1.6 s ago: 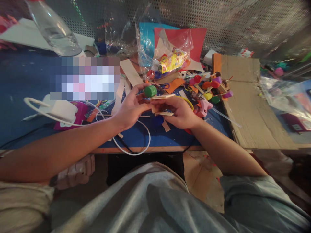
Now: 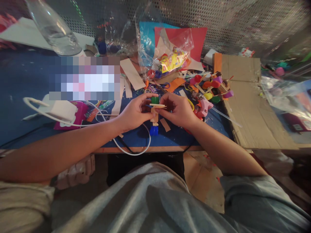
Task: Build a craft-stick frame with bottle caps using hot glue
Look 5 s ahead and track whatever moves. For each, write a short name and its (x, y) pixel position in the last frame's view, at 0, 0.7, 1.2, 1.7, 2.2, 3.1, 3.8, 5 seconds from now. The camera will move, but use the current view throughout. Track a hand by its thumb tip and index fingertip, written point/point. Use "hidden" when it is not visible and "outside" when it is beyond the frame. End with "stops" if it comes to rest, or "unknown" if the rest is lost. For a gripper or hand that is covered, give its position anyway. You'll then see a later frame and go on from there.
tan cardboard strip: (155, 114) (155, 115) (155, 115) (155, 111) (156, 107) (156, 107) (155, 105) (153, 104)
left hand: (157, 118)/(159, 97) (159, 113)/(159, 98) (159, 113)/(159, 98) (157, 115)/(159, 102) (161, 113)/(160, 104) (163, 116)/(159, 107) (161, 115)/(158, 101) (156, 109)/(153, 93)
right hand: (152, 112)/(161, 108) (156, 112)/(161, 108) (155, 111)/(160, 108) (154, 112)/(159, 107) (154, 110)/(160, 108) (154, 111)/(161, 109) (153, 114)/(160, 107) (153, 122)/(163, 108)

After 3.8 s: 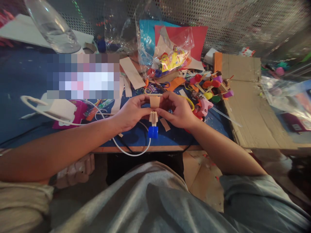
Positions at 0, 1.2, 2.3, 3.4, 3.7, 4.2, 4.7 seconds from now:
left hand: (161, 114)/(158, 100) (155, 109)/(153, 92) (159, 111)/(157, 98) (155, 110)/(158, 99) (156, 110)/(157, 99) (156, 109)/(156, 97) (157, 108)/(156, 96)
right hand: (152, 113)/(160, 106) (153, 122)/(163, 108) (153, 110)/(159, 108) stops

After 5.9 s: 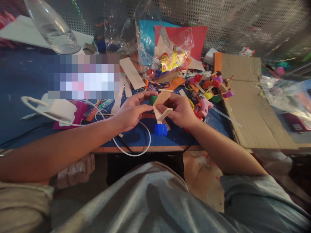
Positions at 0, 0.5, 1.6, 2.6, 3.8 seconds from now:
craft-stick frame with green and blue bottle caps: (159, 113) (160, 113) (158, 116) (157, 118) (155, 118)
tan cardboard strip: (158, 104) (159, 103) (157, 107) (156, 109) (156, 111)
left hand: (156, 108)/(157, 95) (157, 109)/(158, 94) (160, 112)/(157, 96) (160, 116)/(157, 97) (159, 115)/(157, 99)

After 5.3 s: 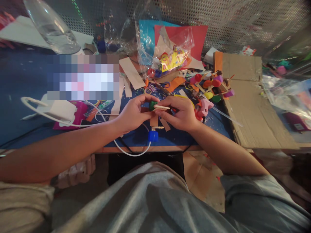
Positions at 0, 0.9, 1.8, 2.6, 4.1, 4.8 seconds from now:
craft-stick frame with green and blue bottle caps: (154, 119) (151, 115) (153, 117) (153, 117) (151, 111) (150, 112)
tan cardboard strip: (155, 118) (153, 105) (154, 117) (154, 116) (169, 103) (170, 105)
left hand: (160, 117)/(158, 102) (156, 110)/(155, 95) (157, 114)/(156, 99) (157, 114)/(157, 98) (147, 106)/(152, 100) (144, 106)/(150, 88)
right hand: (154, 114)/(155, 110) (159, 106)/(159, 97) (154, 112)/(155, 109) (154, 111)/(159, 108) (167, 98)/(173, 96) (167, 99)/(169, 96)

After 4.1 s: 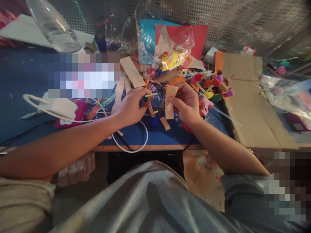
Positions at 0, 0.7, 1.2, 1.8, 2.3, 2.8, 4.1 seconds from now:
tan cardboard strip: (170, 102) (170, 104) (168, 109) (165, 98) (162, 91) (162, 94) (162, 96)
left hand: (148, 105)/(152, 99) (145, 105)/(150, 88) (154, 108)/(157, 91) (151, 97)/(151, 93) (152, 97)/(149, 90) (155, 102)/(153, 94) (155, 105)/(152, 97)
right hand: (167, 97)/(173, 95) (167, 97)/(170, 96) (165, 105)/(172, 99) (187, 96)/(169, 94) (168, 99)/(170, 96) (165, 105)/(168, 94) (164, 105)/(165, 95)

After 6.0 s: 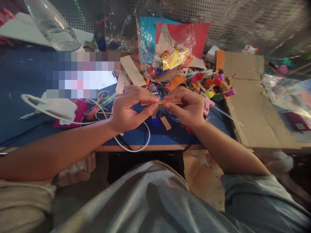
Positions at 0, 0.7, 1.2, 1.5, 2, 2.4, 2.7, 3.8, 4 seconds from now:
right hand: (162, 107)/(163, 101) (162, 107)/(164, 104) (162, 105)/(161, 104) (161, 106)/(161, 106) (161, 108)/(162, 107) (159, 110)/(161, 108) (160, 109)/(161, 108) (163, 109)/(166, 109) (163, 109)/(166, 108)

